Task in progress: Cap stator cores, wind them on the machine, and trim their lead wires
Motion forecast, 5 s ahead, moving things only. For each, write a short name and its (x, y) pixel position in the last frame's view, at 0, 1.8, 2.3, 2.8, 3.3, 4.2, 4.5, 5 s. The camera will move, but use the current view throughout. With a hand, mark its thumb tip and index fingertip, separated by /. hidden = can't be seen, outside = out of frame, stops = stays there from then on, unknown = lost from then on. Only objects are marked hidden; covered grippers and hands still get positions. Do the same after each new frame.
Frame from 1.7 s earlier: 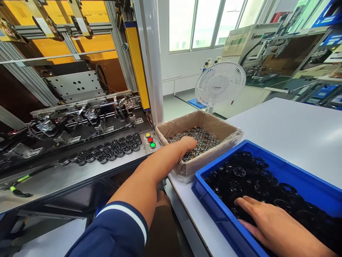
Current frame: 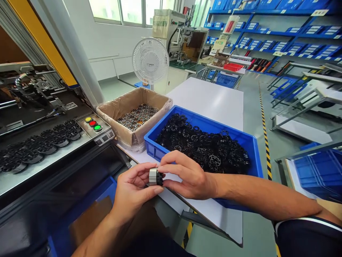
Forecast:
silver stator core: (153, 176) (149, 170) (147, 170) (157, 174) (153, 175) (153, 176) (156, 173) (152, 179)
black plastic end cap: (160, 177) (146, 172) (142, 172) hidden hidden hidden hidden hidden
black plastic end cap: hidden hidden hidden (163, 173) (159, 175) (160, 178) (161, 175) (156, 181)
left hand: (164, 188)/(158, 166) (155, 174)/(152, 160) (154, 177)/(150, 159) (168, 184)/(162, 161) (163, 184)/(159, 162) (164, 188)/(160, 163) (159, 182)/(159, 157) (152, 186)/(158, 165)
right hand: (163, 184)/(158, 172) (188, 123)/(191, 126) (173, 137)/(174, 136) (164, 179)/(168, 179) (164, 178)/(160, 168) (165, 185)/(160, 172) (164, 187)/(159, 157) (162, 185)/(158, 163)

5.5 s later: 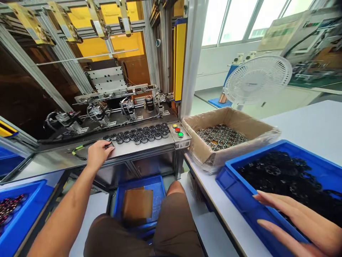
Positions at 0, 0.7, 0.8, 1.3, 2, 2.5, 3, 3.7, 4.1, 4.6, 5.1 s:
silver stator core: hidden hidden hidden hidden (240, 190) (260, 215) (262, 217) (265, 222) (259, 221) (246, 201) (249, 209)
black plastic end cap: hidden hidden hidden hidden (280, 207) (286, 230) (278, 226) (279, 231) (274, 233) (243, 205) (243, 206)
left hand: (113, 147)/(111, 145) (206, 131)/(203, 125) (221, 137)/(219, 133) (224, 146)/(222, 142) (248, 201)/(234, 177) (267, 236)/(269, 204) (279, 244)/(276, 207) outside/(284, 216) (279, 251)/(272, 213) (250, 206)/(248, 190) (253, 223)/(260, 200)
right hand: (262, 217)/(256, 193) (281, 210)/(273, 204) (285, 213)/(276, 207) (282, 209)/(270, 203) (274, 215)/(284, 217) (280, 243)/(293, 247) (283, 238)/(286, 232) (286, 247)/(284, 225) (279, 247)/(279, 223) (289, 182)/(288, 176) (305, 188)/(311, 185)

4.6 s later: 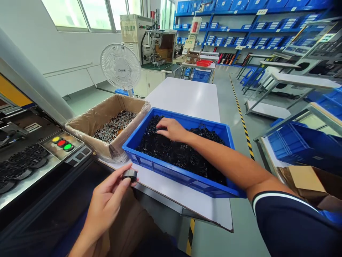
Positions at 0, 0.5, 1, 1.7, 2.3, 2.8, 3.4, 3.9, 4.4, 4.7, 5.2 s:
silver stator core: (130, 175) (129, 181) (121, 183) (126, 188) (126, 190) (127, 192) (130, 193) (129, 196) (127, 192) (127, 194) (127, 204)
black plastic end cap: (129, 179) (125, 183) (116, 186) hidden hidden hidden hidden hidden hidden hidden hidden
black plastic end cap: hidden hidden (137, 171) (132, 187) (133, 188) (134, 191) (135, 198) (133, 200) (133, 195) (134, 195) (131, 208)
left hand: (130, 177)/(131, 163) (136, 188)/(132, 168) (134, 192)/(124, 169) (141, 197)/(132, 174) (142, 199)/(131, 175) (142, 200)/(133, 174) (133, 203)/(133, 178) (129, 205)/(130, 182) (129, 196)/(129, 179) (132, 202)/(125, 179) (125, 217)/(131, 189)
right hand: (156, 136)/(156, 132) (168, 132)/(169, 129) (141, 173)/(137, 163) (138, 198)/(132, 183) (140, 194)/(132, 182) (141, 200)/(134, 188) (139, 202)/(129, 181) (140, 202)/(129, 174) (139, 206)/(136, 186) (140, 206)/(134, 190) (138, 210)/(125, 180)

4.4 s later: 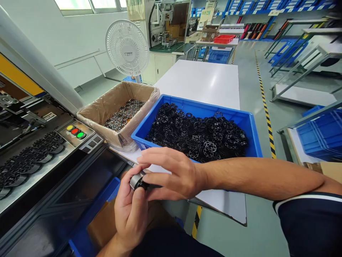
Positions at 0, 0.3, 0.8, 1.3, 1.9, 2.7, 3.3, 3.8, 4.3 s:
silver stator core: (136, 181) (136, 183) (136, 194) (136, 188) (136, 190) (135, 200) (138, 187) (137, 191) (126, 193)
black plastic end cap: (142, 186) (143, 185) (140, 199) (142, 194) (141, 192) (140, 199) (145, 190) (142, 195) hidden
left hand: (138, 186)/(137, 168) (141, 192)/(134, 169) (134, 206)/(139, 179) (134, 194)/(140, 176) (140, 196)/(140, 173) (140, 207)/(141, 185) (135, 193)/(141, 172) (134, 197)/(139, 174) (118, 200)/(127, 175)
right hand: (148, 197)/(145, 178) (149, 197)/(142, 181) (147, 201)/(134, 170) (146, 209)/(141, 188) (145, 203)/(139, 183) (142, 204)/(134, 185) (146, 204)/(139, 183) (148, 213)/(132, 189) unknown

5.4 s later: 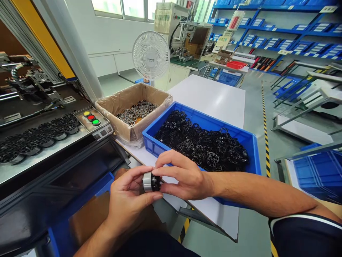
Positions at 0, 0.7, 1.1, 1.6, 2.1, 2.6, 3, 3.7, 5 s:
silver stator core: (148, 182) (148, 182) (151, 186) (149, 187) (102, 188) outside hidden hidden hidden
black plastic end cap: (156, 182) (156, 182) (158, 186) (156, 189) (107, 190) hidden hidden hidden hidden
left hand: (164, 194)/(152, 170) (163, 195)/(154, 169) (166, 205)/(158, 174) (164, 204)/(155, 173) (98, 196)/(102, 180) outside outside unknown
right hand: (158, 189)/(155, 177) (159, 193)/(155, 174) (160, 203)/(161, 176) (160, 202)/(158, 180) (158, 181)/(151, 169) (139, 202)/(127, 199) (37, 256)/(8, 254) outside unknown

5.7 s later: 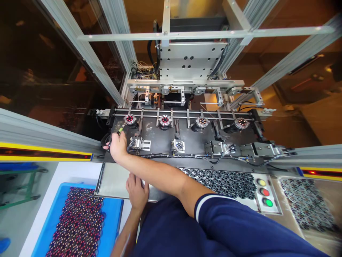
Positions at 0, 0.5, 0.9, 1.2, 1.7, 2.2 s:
green-and-black cutting pliers: (121, 131) (147, 144) (157, 134) (157, 132) (158, 132) (190, 162)
right hand: (110, 132)/(110, 132) (142, 147)/(142, 144) (156, 133)/(154, 136) (156, 133)/(155, 135) (157, 131)/(155, 134) (200, 180)/(186, 166)

